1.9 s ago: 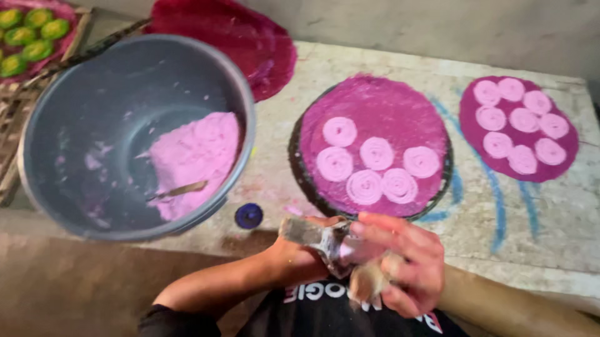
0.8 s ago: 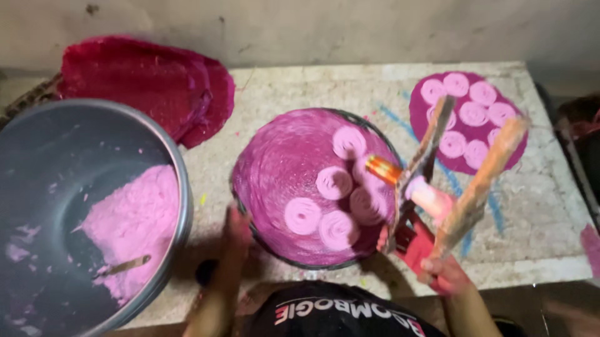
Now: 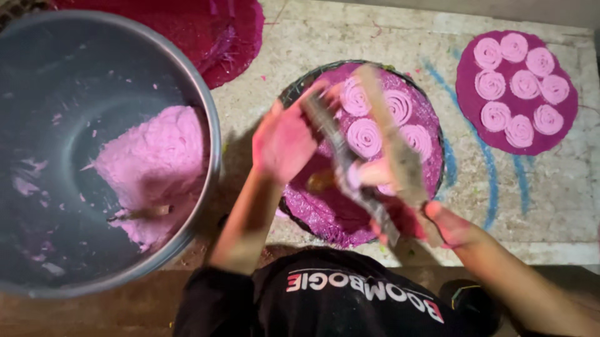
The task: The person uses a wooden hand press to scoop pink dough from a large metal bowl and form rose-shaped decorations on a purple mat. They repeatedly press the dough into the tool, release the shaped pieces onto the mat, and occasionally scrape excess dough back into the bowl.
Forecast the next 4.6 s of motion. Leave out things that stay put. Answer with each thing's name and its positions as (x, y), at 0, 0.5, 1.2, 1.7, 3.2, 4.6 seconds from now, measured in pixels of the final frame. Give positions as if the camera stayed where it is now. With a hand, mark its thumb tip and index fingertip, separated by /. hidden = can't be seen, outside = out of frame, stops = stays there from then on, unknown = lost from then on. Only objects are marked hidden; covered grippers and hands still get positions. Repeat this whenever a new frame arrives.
wooden hand dough press: (375, 168) (381, 158) (376, 145) (400, 128) (354, 142) (377, 136)
left hand: (281, 109)/(317, 88) (298, 117)/(323, 84) (290, 83)/(325, 66) (332, 166)/(332, 139) (268, 86)/(288, 76) (291, 73)/(312, 65)
right hand: (435, 209)/(373, 206) (459, 180)/(420, 185) (433, 157)/(409, 179) (448, 160)/(405, 157) (396, 157)/(378, 168) (422, 152)/(399, 174)

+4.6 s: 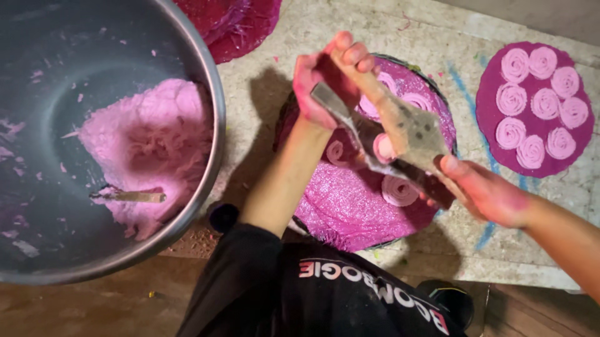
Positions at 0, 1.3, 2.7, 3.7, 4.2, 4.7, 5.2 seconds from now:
wooden hand dough press: (398, 136) (428, 129) (584, 328) outside (462, 288) (362, 200) (345, 147)
left hand: (314, 54)/(340, 48) (346, 155)/(348, 125) outside outside (249, 240)/(215, 204) (202, 187)/(284, 108) (257, 78)/(273, 73)
right hand: (444, 157)/(412, 176) (470, 159)/(418, 162) outside outside (444, 332)/(394, 323) (428, 227)/(366, 231) (388, 162)/(371, 178)

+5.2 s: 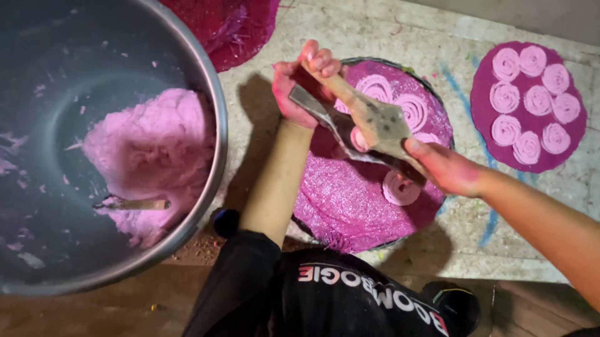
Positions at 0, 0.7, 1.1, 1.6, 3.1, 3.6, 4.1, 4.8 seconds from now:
wooden hand dough press: (370, 129) (363, 130) (365, 111) (389, 117) (347, 106) (397, 139) (403, 108) (418, 112)
left hand: (290, 65)/(306, 59) (274, 57)/(292, 62) (277, 31)/(296, 36) (303, 45)/(324, 47) (247, 21)/(272, 27) (313, 56)/(335, 63) (329, 22)/(368, 26) (347, 123)/(347, 111)
right hand: (411, 143)/(392, 163) (399, 146)/(391, 173) (398, 129)/(385, 152) (427, 135)/(420, 166) (382, 127)/(374, 156) (435, 153)/(427, 193) (440, 133)/(421, 151) (448, 151)/(430, 167)

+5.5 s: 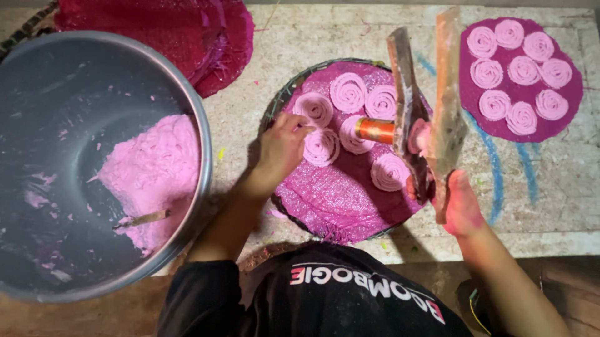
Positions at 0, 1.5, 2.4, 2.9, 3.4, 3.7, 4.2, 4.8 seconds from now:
wooden hand dough press: (424, 133) (372, 147) (370, 126) (357, 152) (364, 118) (340, 136) (386, 136) (382, 125)
left hand: (303, 140)/(313, 132) (295, 95)/(314, 106) (291, 73)/(314, 81) (280, 98)/(299, 109) (288, 64)/(306, 77) (260, 79)/(280, 94) (316, 84)/(333, 93) (289, 41)/(311, 59)
right hand: (465, 173)/(416, 161) (406, 158)/(415, 186) (403, 140)/(404, 158) (394, 162)/(404, 195) (395, 131)/(398, 144) (375, 147)/(376, 171) (424, 148)/(434, 176) (437, 150)/(436, 187)

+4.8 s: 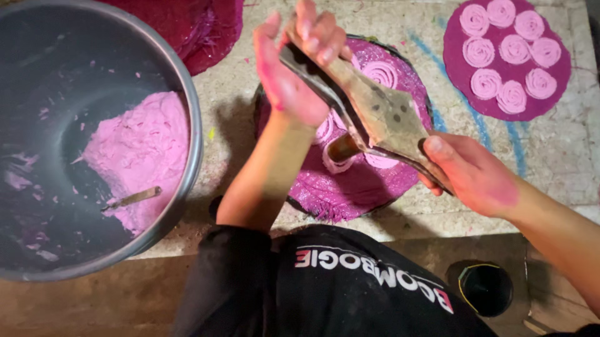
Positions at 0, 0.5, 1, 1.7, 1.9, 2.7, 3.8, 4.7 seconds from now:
wooden hand dough press: (377, 114) (406, 137) (394, 110) (370, 114) (374, 112) (374, 114) (431, 123) (340, 169)
left hand: (274, 18)/(300, 40) (332, 43)/(349, 62) (334, 29)/(345, 47) (276, 50)/(323, 51) (312, 45)/(324, 51) (346, 130)/(353, 114) (315, 141)/(320, 138) (319, 186)/(337, 156)
right hand: (433, 141)/(430, 179) (454, 159)/(445, 192) (428, 131)/(424, 157) (404, 129)/(407, 150) (406, 126)/(409, 149) (412, 128)/(415, 152) (461, 157)/(417, 159) (392, 230)/(403, 160)

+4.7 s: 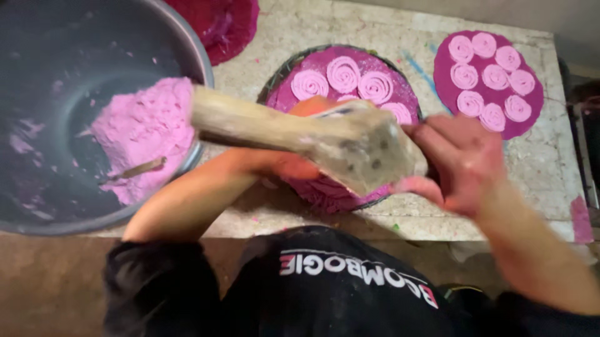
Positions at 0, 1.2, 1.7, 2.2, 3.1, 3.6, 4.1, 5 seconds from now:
wooden hand dough press: (352, 145) (254, 213) (272, 203) stops
round black woven tray: (339, 126) (339, 126) (339, 126) (339, 126) (339, 126) (339, 126) (351, 139) (347, 108)
round purple mat with dough roses: (342, 122) (342, 122) (349, 133) (350, 130) (467, 136) (509, 159) stops
round purple mesh mat: hidden hidden hidden hidden (486, 170) (486, 170) (422, 152) (347, 108)
left hand: (332, 152)/(353, 125) (252, 233)/(243, 231) (302, 150)/(291, 133) (292, 141)/(301, 120) (437, 122)/(447, 100) (464, 129)/(469, 107) (302, 129)/(296, 134) (290, 132)/(281, 120)
right hand: (394, 194)/(409, 136) (420, 138)/(420, 133) (420, 112)/(426, 111) (419, 116)/(421, 111) (598, 137)/(599, 135) (594, 205)/(597, 199) (416, 175)/(411, 165) (318, 151)/(323, 146)

